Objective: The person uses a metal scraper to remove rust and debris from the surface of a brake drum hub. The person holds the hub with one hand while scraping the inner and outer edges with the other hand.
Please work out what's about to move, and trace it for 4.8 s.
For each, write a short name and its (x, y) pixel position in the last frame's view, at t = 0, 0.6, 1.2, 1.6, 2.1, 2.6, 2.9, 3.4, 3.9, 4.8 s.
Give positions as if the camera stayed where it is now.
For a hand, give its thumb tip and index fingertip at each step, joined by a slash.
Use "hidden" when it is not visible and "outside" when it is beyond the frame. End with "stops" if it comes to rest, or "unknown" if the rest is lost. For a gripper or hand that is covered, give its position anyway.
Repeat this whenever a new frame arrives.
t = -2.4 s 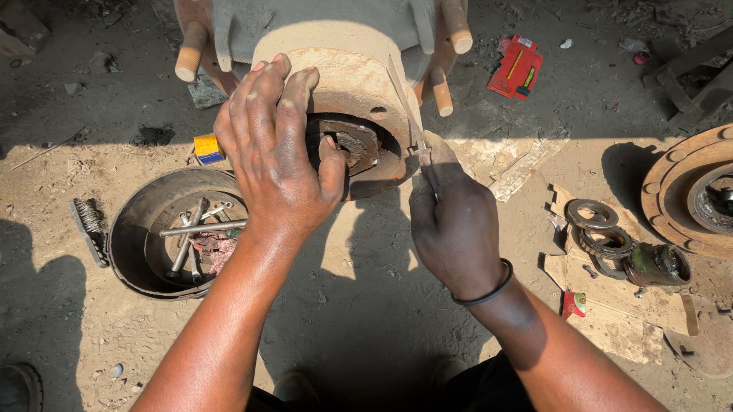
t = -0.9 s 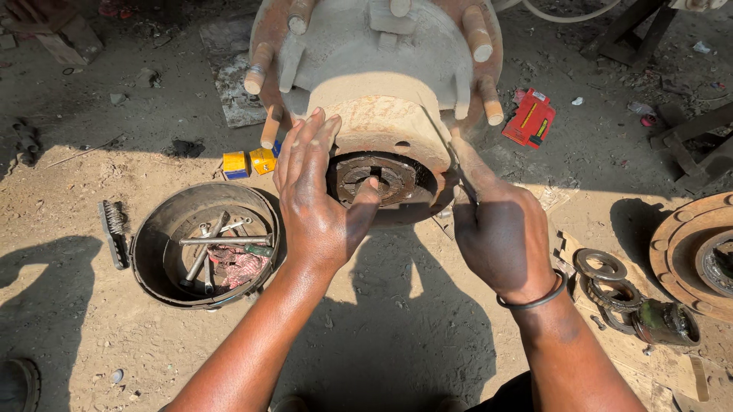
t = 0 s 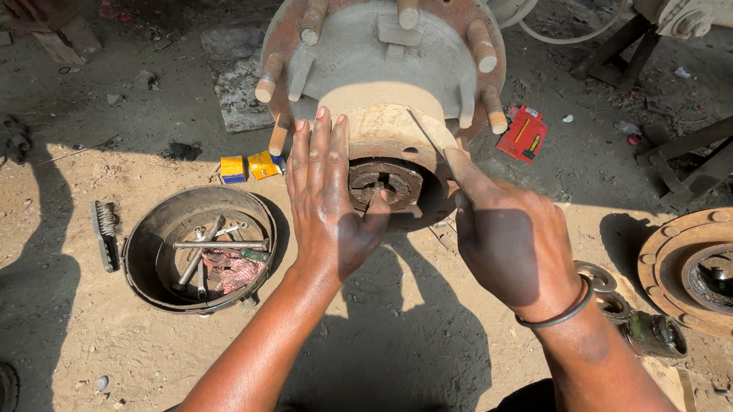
metal scraper blade: (440, 140) (412, 144) (437, 144) (475, 163) (473, 161) (469, 157) (468, 158) (463, 168) stops
rusty studded brake drum hub: (381, 124) (381, 122) (383, 123) (392, 124) (391, 124) (392, 123) (391, 121) (393, 120) (394, 118) (399, 119)
left hand: (377, 197)/(338, 118) (373, 191)/(335, 114) (369, 191)/(332, 111) (374, 198)/(340, 114) (392, 188)/(336, 116) (395, 185)/(338, 117) (381, 191)/(338, 117) (373, 190)/(336, 115) (373, 182)/(337, 120) (371, 180)/(333, 122)
right hand: (463, 194)/(452, 135) (454, 206)/(440, 136) (462, 205)/(457, 146) (475, 207)/(475, 151) (474, 198)/(472, 148) (469, 207)/(472, 154) (470, 214)/(477, 161) (466, 215)/(471, 221) (464, 216)/(467, 229) (464, 225)/(466, 244)

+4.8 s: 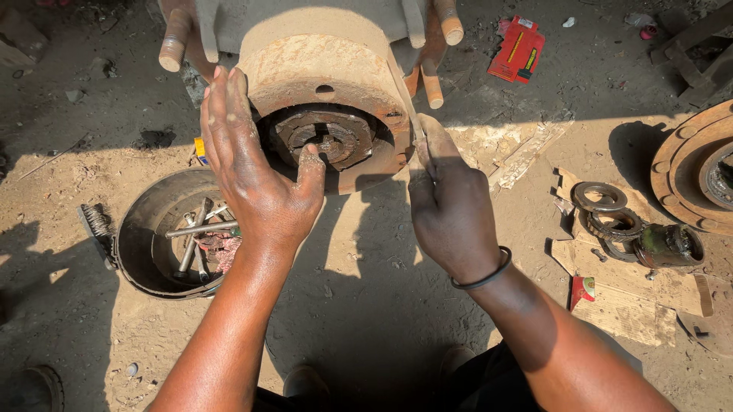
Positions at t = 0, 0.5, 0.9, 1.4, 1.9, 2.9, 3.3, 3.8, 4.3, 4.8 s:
metal scraper blade: (412, 114) (417, 113) (413, 116) (424, 118) (426, 127) (410, 115) (420, 119) (410, 110) (411, 108) (424, 123)
left hand: (312, 149)/(240, 93) (310, 149)/(241, 92) (306, 144)/(234, 94) (309, 149)/(238, 96) (302, 152)/(228, 103) (297, 152)/(231, 101) (299, 151)/(233, 99) (298, 151)/(225, 105) (302, 151)/(227, 103) (307, 151)/(234, 99)
right hand: (424, 178)/(429, 198) (424, 181)/(429, 198) (426, 182)/(425, 164) (428, 174)/(429, 181) (428, 164)/(428, 116) (420, 176)/(429, 189) (425, 177)/(437, 194) (425, 175)/(428, 144) (423, 174)/(427, 170) (426, 180)/(433, 189)

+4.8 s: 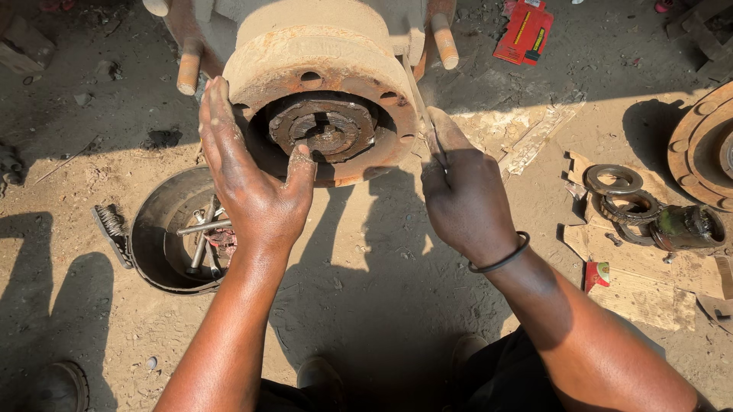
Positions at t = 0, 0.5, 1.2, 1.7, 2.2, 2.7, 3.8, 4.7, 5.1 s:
left hand: (303, 143)/(223, 93) (291, 144)/(216, 103) (292, 142)/(219, 100) (292, 136)/(223, 101) (285, 143)/(219, 103) (290, 141)/(220, 103) (285, 139)/(214, 96) (281, 145)/(211, 110) (282, 147)/(216, 118)
right hand: (427, 169)/(435, 178) (422, 169)/(434, 170) (417, 167)/(418, 155) (420, 168)/(415, 130) (417, 173)/(421, 171) (415, 173)/(416, 190) (418, 169)/(422, 158) (420, 178)/(428, 147) (416, 175)/(424, 172)

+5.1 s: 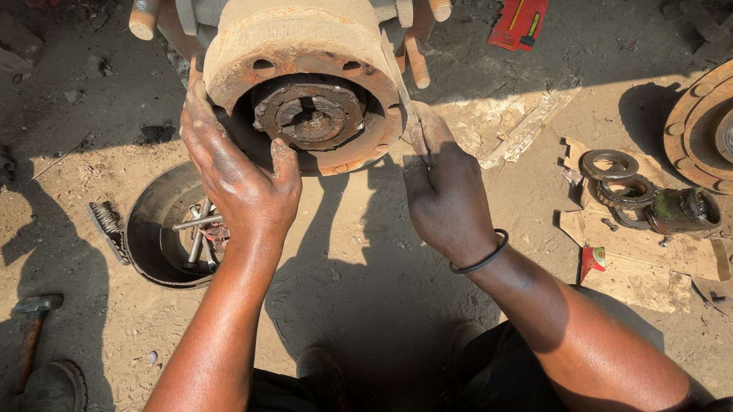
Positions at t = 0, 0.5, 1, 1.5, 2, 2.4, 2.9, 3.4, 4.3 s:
metal scraper blade: (404, 97) (408, 115) (405, 110) (409, 107) (400, 106) (408, 109) (401, 104) (415, 114) (408, 114)
left hand: (273, 142)/(202, 114) (283, 121)/(215, 76) (267, 136)/(211, 98) (270, 129)/(208, 81) (269, 138)/(202, 95) (272, 135)/(195, 93) (258, 141)/(190, 106) (257, 140)/(181, 112) (259, 147)/(199, 112)
right hand: (409, 167)/(418, 165) (409, 163)/(412, 167) (408, 166)/(410, 151) (410, 169)/(413, 188) (403, 167)/(408, 177) (409, 171)/(409, 180) (411, 171)/(411, 184) (410, 164)/(413, 180) (404, 162)/(409, 186)

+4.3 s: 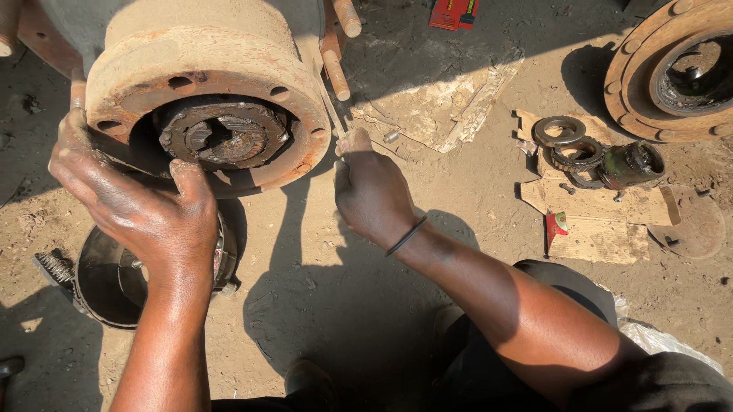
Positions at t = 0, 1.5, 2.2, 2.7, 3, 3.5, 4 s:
metal scraper blade: (334, 117) (304, 126) (311, 130) (321, 114) (319, 112) (297, 154) (299, 159)
rusty studded brake drum hub: (206, 69) (190, 92) (161, 93) (156, 98) (157, 105) (177, 102) (177, 111)
left hand: (174, 173)/(86, 147) (188, 187)/(82, 151) (177, 175)/(63, 144) (195, 181)/(66, 143) (192, 180)/(66, 151) (186, 172)/(69, 147) (183, 176)/(72, 153)
right hand: (339, 167)/(348, 190) (335, 141)/(329, 115) (345, 139)/(337, 116) (341, 134)/(342, 115) (338, 136)/(338, 123) (331, 156)/(334, 149) (328, 157)/(335, 157)

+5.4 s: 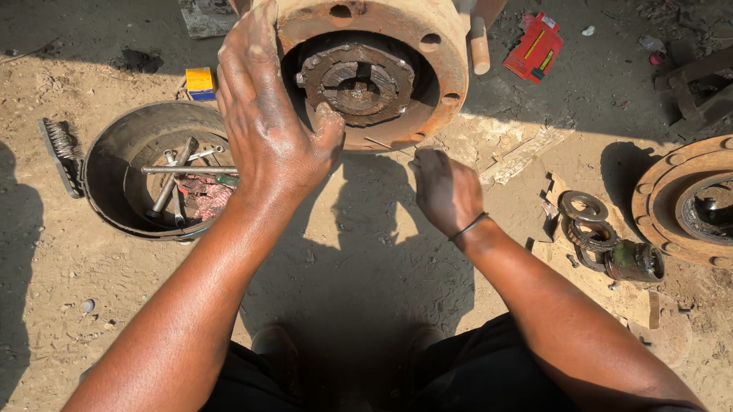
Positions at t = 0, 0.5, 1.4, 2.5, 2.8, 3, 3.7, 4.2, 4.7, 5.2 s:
metal scraper blade: (395, 150) (443, 117) (428, 127) (436, 119) (426, 123) (404, 136) (437, 120) (410, 136) (407, 132) (436, 120)
rusty studded brake drum hub: (360, 44) (359, 41) (361, 36) (363, 44) (360, 44) (358, 45) (372, 44) stops
left hand: (332, 113)/(260, 35) (316, 110)/(251, 40) (319, 126)/(242, 54) (313, 125)/(241, 72) (316, 124)/(239, 68) (314, 122)/(242, 77) (317, 117)/(251, 81) (294, 57)/(266, 24) (279, 59)/(266, 56) (282, 70)/(267, 85)
right hand: (422, 159)/(423, 154) (443, 144)/(451, 145) (442, 143)/(448, 148) (442, 149)/(443, 143) (433, 148)/(438, 158) (431, 147)/(433, 157) (447, 140)/(451, 143) (431, 154)/(442, 164) (431, 145)/(438, 150) (446, 139)/(447, 147)

